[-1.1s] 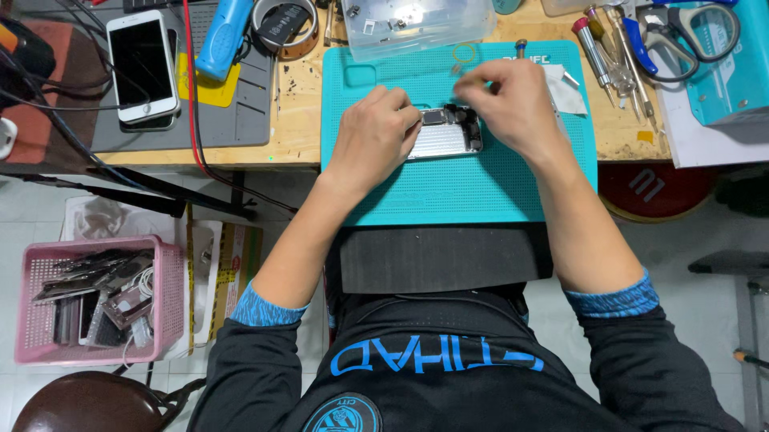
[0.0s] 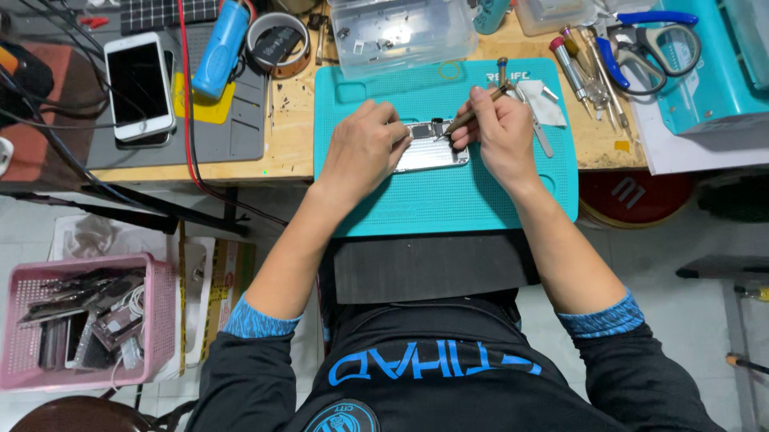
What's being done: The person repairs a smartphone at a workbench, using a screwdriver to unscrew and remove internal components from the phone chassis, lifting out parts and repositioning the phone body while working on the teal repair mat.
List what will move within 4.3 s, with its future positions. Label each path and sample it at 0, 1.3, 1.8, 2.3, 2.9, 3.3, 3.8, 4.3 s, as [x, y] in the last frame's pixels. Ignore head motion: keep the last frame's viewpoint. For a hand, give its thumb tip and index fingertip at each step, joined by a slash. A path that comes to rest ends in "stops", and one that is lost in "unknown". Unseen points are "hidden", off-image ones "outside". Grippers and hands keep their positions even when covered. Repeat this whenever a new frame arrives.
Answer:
opened silver smartphone chassis: [423, 145] [413, 145] [420, 145] [421, 144] [421, 143] [421, 144] [422, 145] [418, 101]
brown-handled precision screwdriver: [472, 112] [424, 127] [445, 112] [450, 111] [465, 107] [464, 109] [466, 111] [486, 97]
left hand: [408, 140]/[401, 140] [404, 142]/[400, 137] [405, 139]/[402, 134] [410, 136]/[403, 129] [416, 134]/[413, 117] [421, 134]/[420, 120] [420, 136]/[412, 128] [417, 102]/[414, 89]
right hand: [479, 90]/[464, 116] [432, 134]/[422, 121] [454, 114]/[439, 101] [457, 109]/[443, 95] [447, 128]/[444, 112] [444, 131]/[445, 122] [445, 132]/[447, 125] [455, 106]/[460, 106]

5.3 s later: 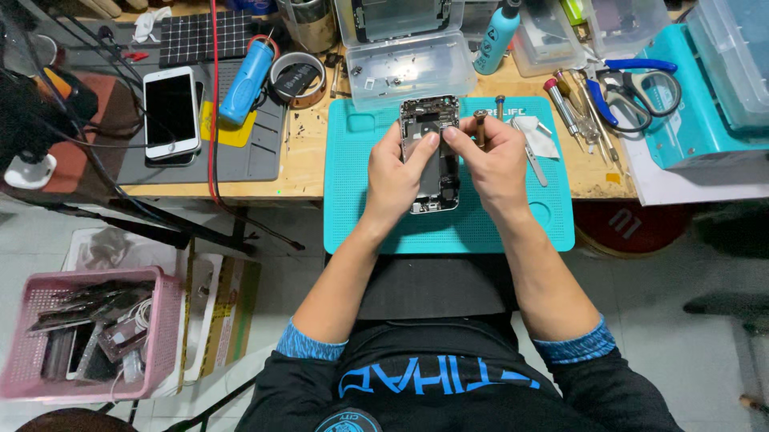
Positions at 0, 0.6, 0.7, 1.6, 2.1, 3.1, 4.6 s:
opened silver smartphone chassis: [430, 155] [425, 154] [425, 154] [441, 146] [424, 131] [407, 136] [432, 159]
left hand: [434, 136]/[434, 125] [417, 121]/[421, 115] [416, 119]/[419, 117] [448, 146]/[446, 131] [430, 128]/[423, 116] [420, 131]/[416, 123] [422, 138]/[421, 124]
right hand: [449, 134]/[451, 136] [443, 130]/[448, 135] [442, 133]/[447, 137] [458, 124]/[458, 125] [443, 136]/[454, 119] [460, 144]/[452, 135] [458, 139]/[466, 130]

